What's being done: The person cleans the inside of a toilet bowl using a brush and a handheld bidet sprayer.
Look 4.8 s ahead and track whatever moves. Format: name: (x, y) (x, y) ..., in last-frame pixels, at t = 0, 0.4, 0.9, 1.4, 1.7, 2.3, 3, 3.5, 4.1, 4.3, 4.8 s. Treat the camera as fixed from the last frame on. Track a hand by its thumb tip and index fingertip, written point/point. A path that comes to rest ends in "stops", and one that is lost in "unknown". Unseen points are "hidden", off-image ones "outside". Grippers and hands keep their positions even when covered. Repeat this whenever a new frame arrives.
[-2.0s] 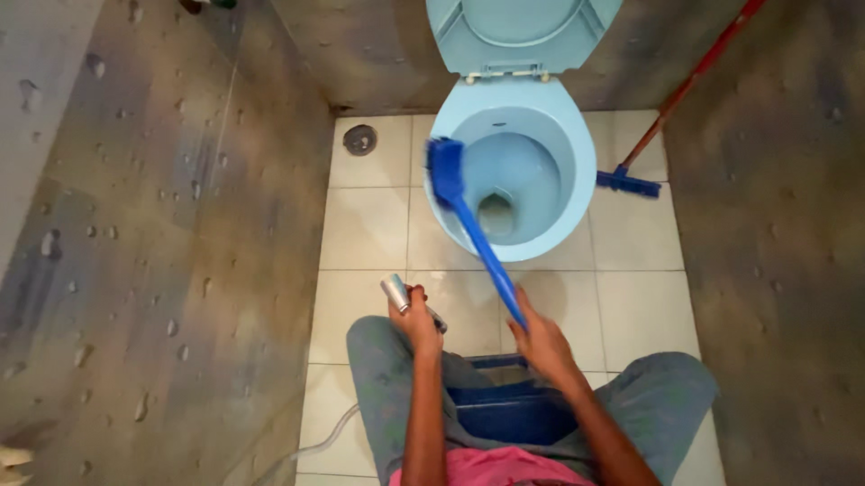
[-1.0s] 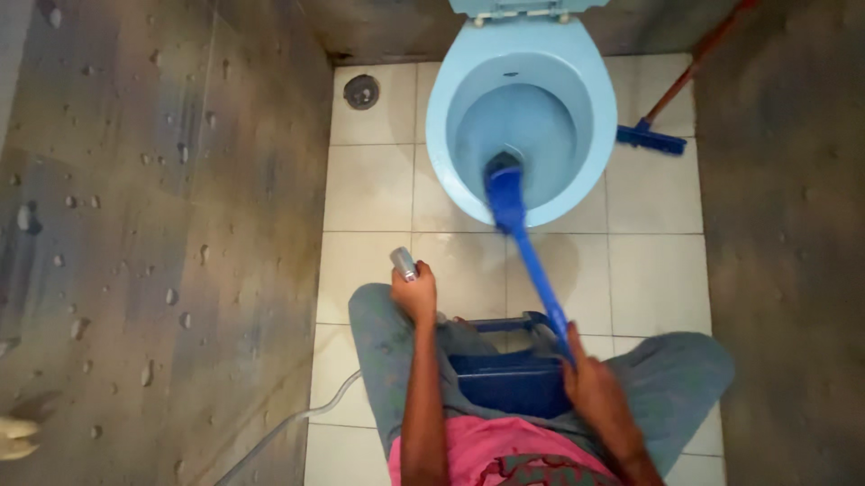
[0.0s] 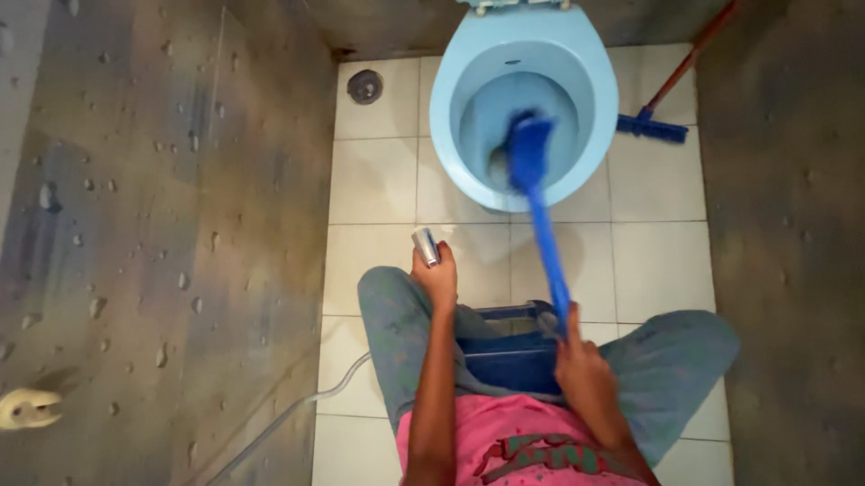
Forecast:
blue toilet brush: (543, 229) (522, 209) (512, 172) (595, 180) (599, 200) (564, 235) (528, 245) (512, 185) (613, 227) (580, 238) (434, 181)
chrome handheld bidet sprayer: (428, 254) (428, 260) (431, 261) (446, 253) (459, 246) (474, 244) (456, 252) (422, 259) (440, 256) (448, 252) (427, 249)
left hand: (442, 241)/(434, 246) (442, 247)/(436, 250) (445, 246)/(440, 250) (459, 243)/(454, 248) (475, 241)/(465, 245) (492, 242)/(478, 241) (475, 247)/(465, 248) (444, 251)/(434, 254) (459, 247)/(448, 247) (465, 248)/(455, 248) (448, 242)/(437, 243)
right hand: (557, 341)/(575, 302) (541, 302)/(554, 267) (539, 263)/(550, 222) (583, 307)/(606, 268) (597, 332)/(624, 295) (616, 333)/(612, 287) (564, 336)/(567, 297) (535, 308)/(550, 267) (609, 319)/(633, 282) (605, 329)/(618, 285) (499, 278)/(497, 239)

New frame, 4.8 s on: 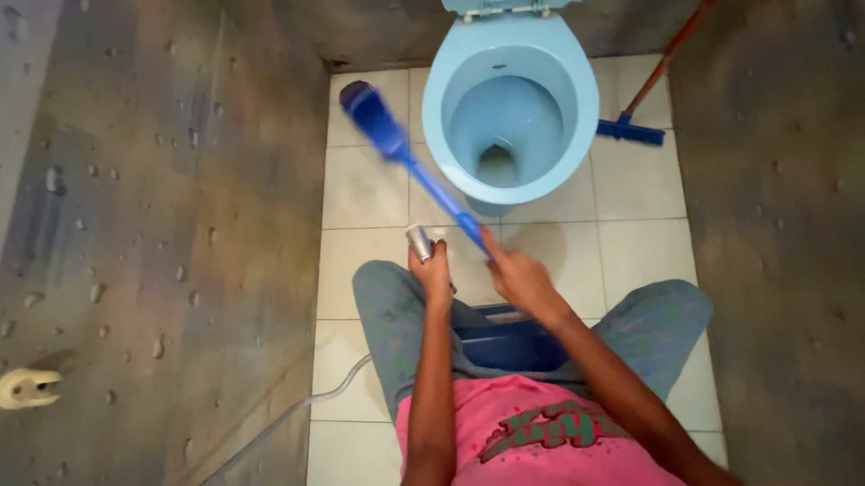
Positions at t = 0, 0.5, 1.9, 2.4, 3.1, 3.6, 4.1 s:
blue toilet brush: (426, 181) (558, 229) (531, 227) (468, 222) (492, 223) (551, 224) (560, 207)
chrome handheld bidet sprayer: (423, 250) (439, 252) (414, 270) (399, 277) (407, 270) (405, 271) (399, 276)
left hand: (443, 241)/(433, 243) (456, 244)/(447, 246) (429, 258)/(420, 262) (414, 260)/(407, 266) stops
right hand: (494, 269)/(489, 231) (554, 318)/(573, 280) (553, 330)/(568, 290) (517, 324)/(511, 280) (541, 337)/(545, 289) (549, 299)/(572, 273) (559, 296)/(583, 266)

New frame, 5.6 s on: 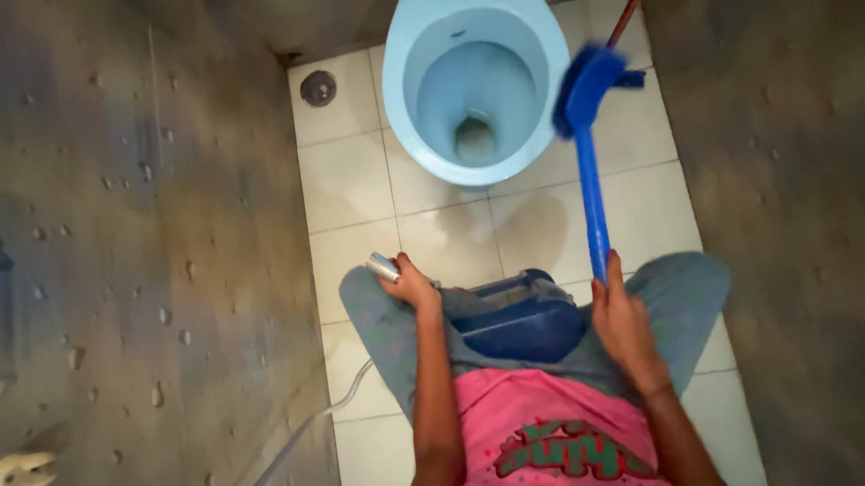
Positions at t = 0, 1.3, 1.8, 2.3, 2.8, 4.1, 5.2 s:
blue toilet brush: (589, 182) (474, 188) (554, 207) (602, 211) stops
chrome handheld bidet sprayer: (389, 271) (394, 270) (411, 270) (440, 216) (458, 200) (506, 79) (518, 131)
left hand: (399, 253)/(394, 260) (406, 254)/(401, 262) (422, 257)/(408, 260) (455, 202)/(446, 207) (474, 204)/(468, 210) (520, 91)/(513, 98) (534, 140)/(529, 137)
right hand: (589, 288)/(605, 253) (528, 297)/(531, 260) (568, 323)/(581, 288) (589, 300)/(609, 264) (593, 295)/(603, 262) (590, 292)/(609, 258) (585, 297)/(604, 260)

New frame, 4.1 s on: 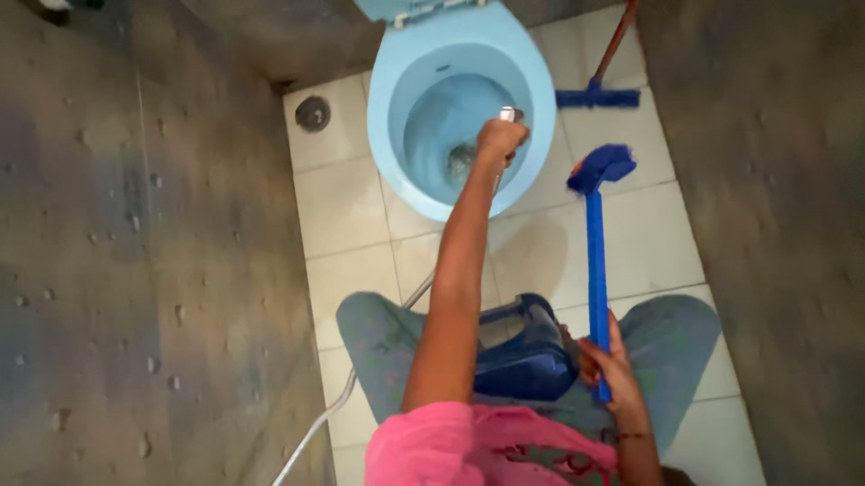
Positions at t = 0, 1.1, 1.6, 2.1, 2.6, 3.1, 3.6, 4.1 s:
blue toilet brush: (596, 267) (595, 268) (589, 261) (554, 268) (454, 233) (497, 248) (540, 234) (534, 266)
chrome handheld bidet sprayer: (508, 121) (519, 171) (407, 109) (425, 238) (409, 297) (413, 289) stops
left hand: (522, 135)/(515, 140) (535, 182)/(530, 178) (435, 110)/(430, 111) (448, 238)/(441, 239) (433, 293)/(418, 288) (435, 287)/(421, 280) stops
right hand: (583, 345)/(604, 309) (577, 350)/(600, 311) (573, 345)/(595, 304) (566, 344)/(579, 311) (501, 301)/(500, 259) (534, 341)/(541, 298) (554, 353)/(571, 316) (564, 342)/(587, 307)

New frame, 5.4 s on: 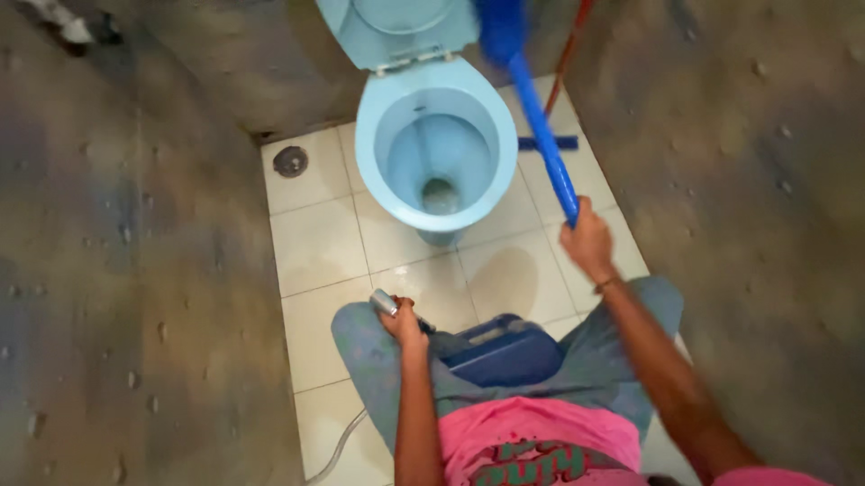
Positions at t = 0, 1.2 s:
blue toilet brush: (532, 111) (454, 195)
chrome handheld bidet sprayer: (389, 306) (417, 277)
left hand: (407, 291)/(393, 290) (433, 279)/(419, 274)
right hand: (569, 219)/(575, 197) (522, 278)/(531, 265)

